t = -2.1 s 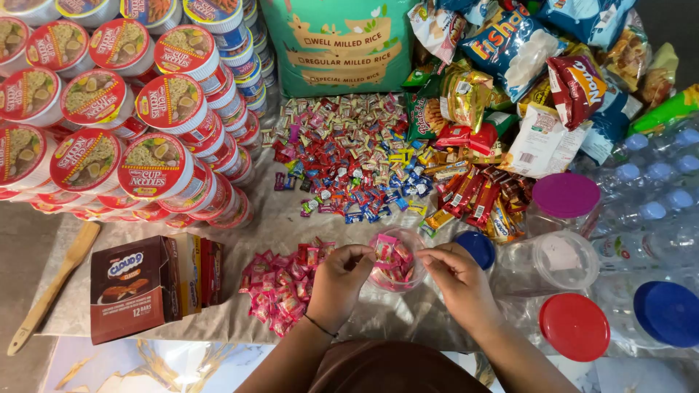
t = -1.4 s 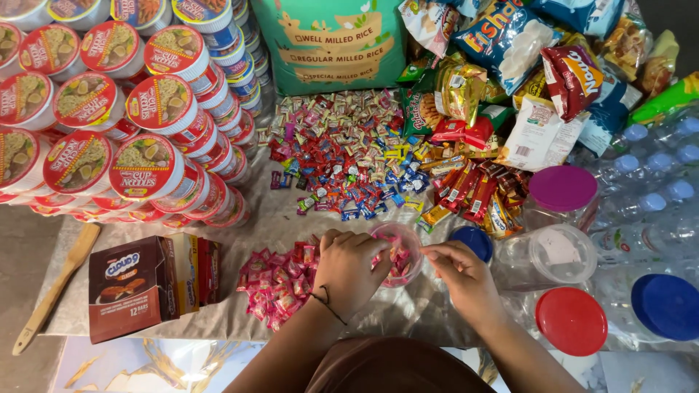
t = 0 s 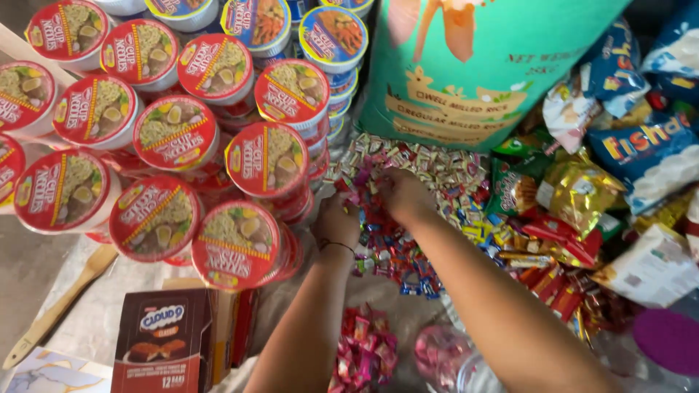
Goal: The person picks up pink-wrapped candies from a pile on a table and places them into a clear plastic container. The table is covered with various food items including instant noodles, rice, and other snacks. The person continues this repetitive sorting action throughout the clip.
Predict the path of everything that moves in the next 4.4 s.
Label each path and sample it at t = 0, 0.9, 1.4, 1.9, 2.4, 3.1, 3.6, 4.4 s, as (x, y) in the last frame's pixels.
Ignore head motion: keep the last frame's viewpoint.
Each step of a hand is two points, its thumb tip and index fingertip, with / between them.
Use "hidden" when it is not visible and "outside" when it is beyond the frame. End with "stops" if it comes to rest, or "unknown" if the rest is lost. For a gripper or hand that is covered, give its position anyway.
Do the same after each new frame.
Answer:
pink-wrapped candy: hidden hidden (363, 213) (408, 222) (432, 309) (469, 350) (461, 356) (461, 362)
pink-wrapped candy: hidden hidden (410, 198) (459, 230) (513, 303) (507, 352) (494, 359) hidden
left hand: (351, 205)/(346, 195) (365, 216)/(357, 206) (369, 220)/(357, 206) (411, 230)/(404, 223) (431, 317)/(428, 311) (461, 366)/(459, 354) (450, 369)/(448, 361) (444, 367)/(444, 364)
right hand: (382, 183)/(383, 173) (371, 195)/(367, 188) (417, 206)/(421, 201) (465, 235)/(465, 235) (525, 315)/(518, 310) (528, 371)/(518, 359) (508, 376)/(507, 368) (517, 380)/(507, 373)

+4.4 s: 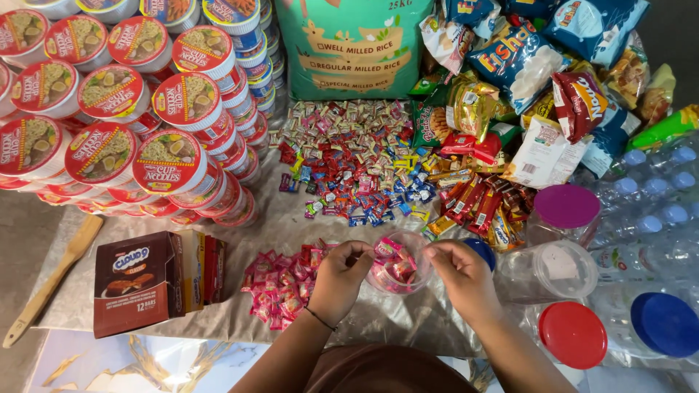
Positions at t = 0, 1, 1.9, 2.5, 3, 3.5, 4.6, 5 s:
pink-wrapped candy: hidden hidden hidden hidden (318, 135) (346, 184) (397, 254) (396, 254)
pink-wrapped candy: hidden hidden hidden hidden hidden (402, 163) (442, 260) (432, 263)
left hand: (370, 255)/(372, 254) (396, 250)/(393, 243) (312, 122)/(311, 115) (317, 135)/(316, 120) (321, 140)/(315, 135) (344, 195)/(346, 194) (389, 270)/(389, 263) (387, 269)/(390, 263)
right hand: (432, 254)/(427, 253) (455, 248)/(447, 248) (360, 120)/(362, 118) (331, 144)/(330, 131) (335, 136)/(332, 129) (407, 165)/(410, 163) (454, 258)/(456, 249) (438, 268)/(439, 261)

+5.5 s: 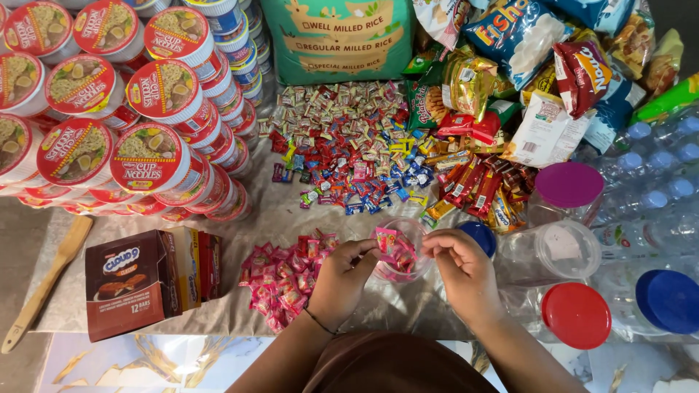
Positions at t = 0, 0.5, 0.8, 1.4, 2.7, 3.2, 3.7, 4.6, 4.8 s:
pink-wrapped candy: hidden hidden hidden hidden hidden (367, 169) (372, 201) (380, 222) (382, 225)
pink-wrapped candy: hidden hidden hidden hidden hidden (393, 171) (428, 189) (419, 234) (414, 245)
left hand: (377, 254)/(380, 249) (384, 251)/(385, 248) (398, 250)/(388, 245) (392, 258)/(389, 255) (363, 177)/(355, 176) (369, 171)/(363, 176) (366, 210)/(368, 205) (371, 233)/(373, 230) (371, 237)/(373, 235)
right hand: (436, 253)/(427, 244) (455, 244)/(451, 241) (465, 247)/(461, 242) (467, 247)/(463, 241) (440, 179)/(442, 173) (394, 161)/(394, 172) (446, 192)/(432, 192) (431, 247)/(433, 240) (423, 255)/(425, 244)

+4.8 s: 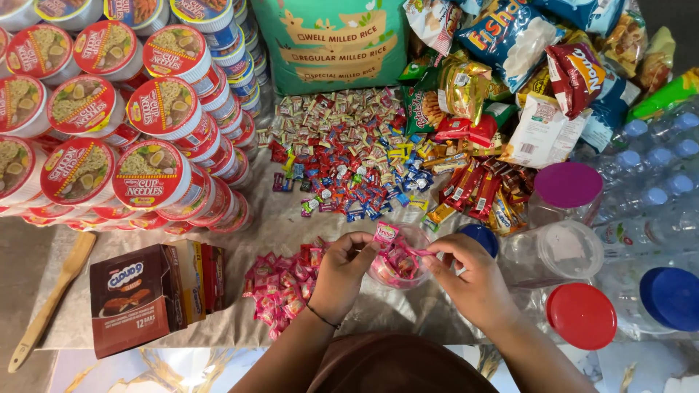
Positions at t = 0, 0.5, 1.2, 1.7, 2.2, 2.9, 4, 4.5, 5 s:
left hand: (376, 246)/(377, 244) (373, 253)/(376, 249) (379, 253)/(376, 248) (386, 250)/(383, 241) (379, 257)/(387, 248) (282, 266)/(281, 254) (319, 254)/(309, 241) (311, 269)/(306, 243) (309, 258)/(305, 247)
right hand: (427, 262)/(429, 251) (443, 263)/(425, 248) (450, 266)/(436, 254) (455, 269)/(443, 258) (462, 272)/(450, 263) (338, 261)/(327, 252) (325, 250)/(335, 248) (334, 253)/(339, 248) (339, 246)/(344, 243)

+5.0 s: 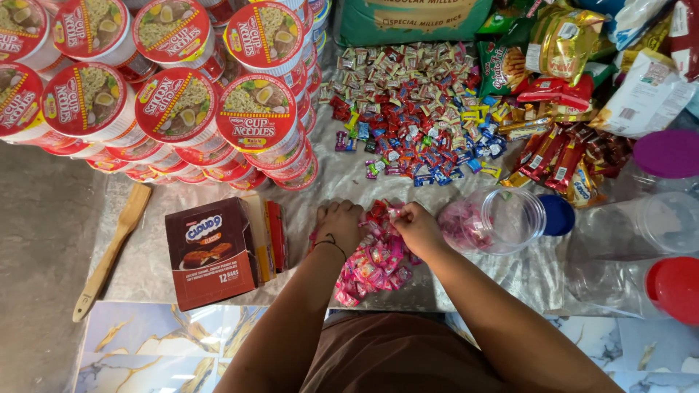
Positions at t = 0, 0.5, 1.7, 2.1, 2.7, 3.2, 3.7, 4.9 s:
pink-wrapped candy: (394, 215) (390, 217) (388, 227) (387, 227) (388, 228) (398, 219) (496, 208) hidden
pink-wrapped candy: hidden hidden (357, 217) (355, 213) (361, 218) (381, 218) (426, 214) (482, 216)
left hand: (367, 232)/(362, 220) (362, 205)/(357, 209) (360, 228)/(366, 209) (361, 221)/(362, 209) (364, 222)/(355, 223) (370, 225)/(369, 220) (420, 227)/(413, 221) (481, 231)/(471, 222)
right hand: (393, 221)/(398, 218) (395, 228)/(395, 228) (395, 234)/(393, 233) (394, 234)/(392, 235) (394, 235)/(393, 235) (405, 228)/(402, 227) (507, 226)/(507, 221) (527, 219)/(517, 214)

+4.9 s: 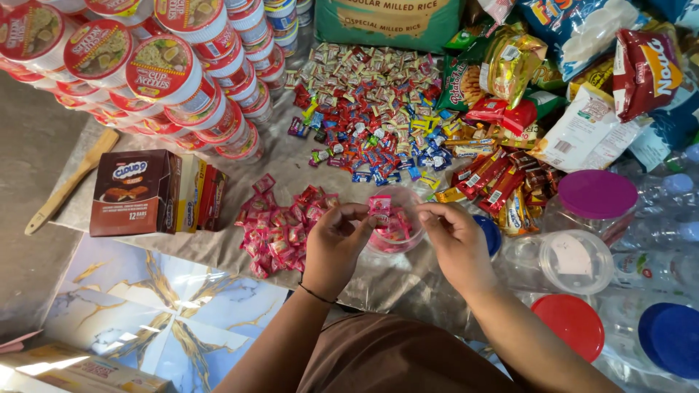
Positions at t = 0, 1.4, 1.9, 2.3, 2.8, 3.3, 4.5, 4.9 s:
pink-wrapped candy: hidden hidden hidden hidden hidden hidden (373, 210) (400, 215)
pink-wrapped candy: hidden hidden hidden hidden hidden hidden (416, 217) (434, 224)
left hand: (373, 222)/(369, 211) (363, 221)/(372, 208) (255, 216)/(254, 203) (252, 211)/(250, 206) (274, 215)/(263, 200) (280, 219)/(272, 202) (364, 219)/(365, 218) (389, 224)/(391, 223)
right hand: (424, 218)/(419, 212) (438, 230)/(431, 224) (323, 210)/(321, 197) (273, 195)/(274, 188) (288, 188)/(280, 178) (292, 188)/(286, 178) (432, 231)/(427, 228) (450, 240)/(445, 237)

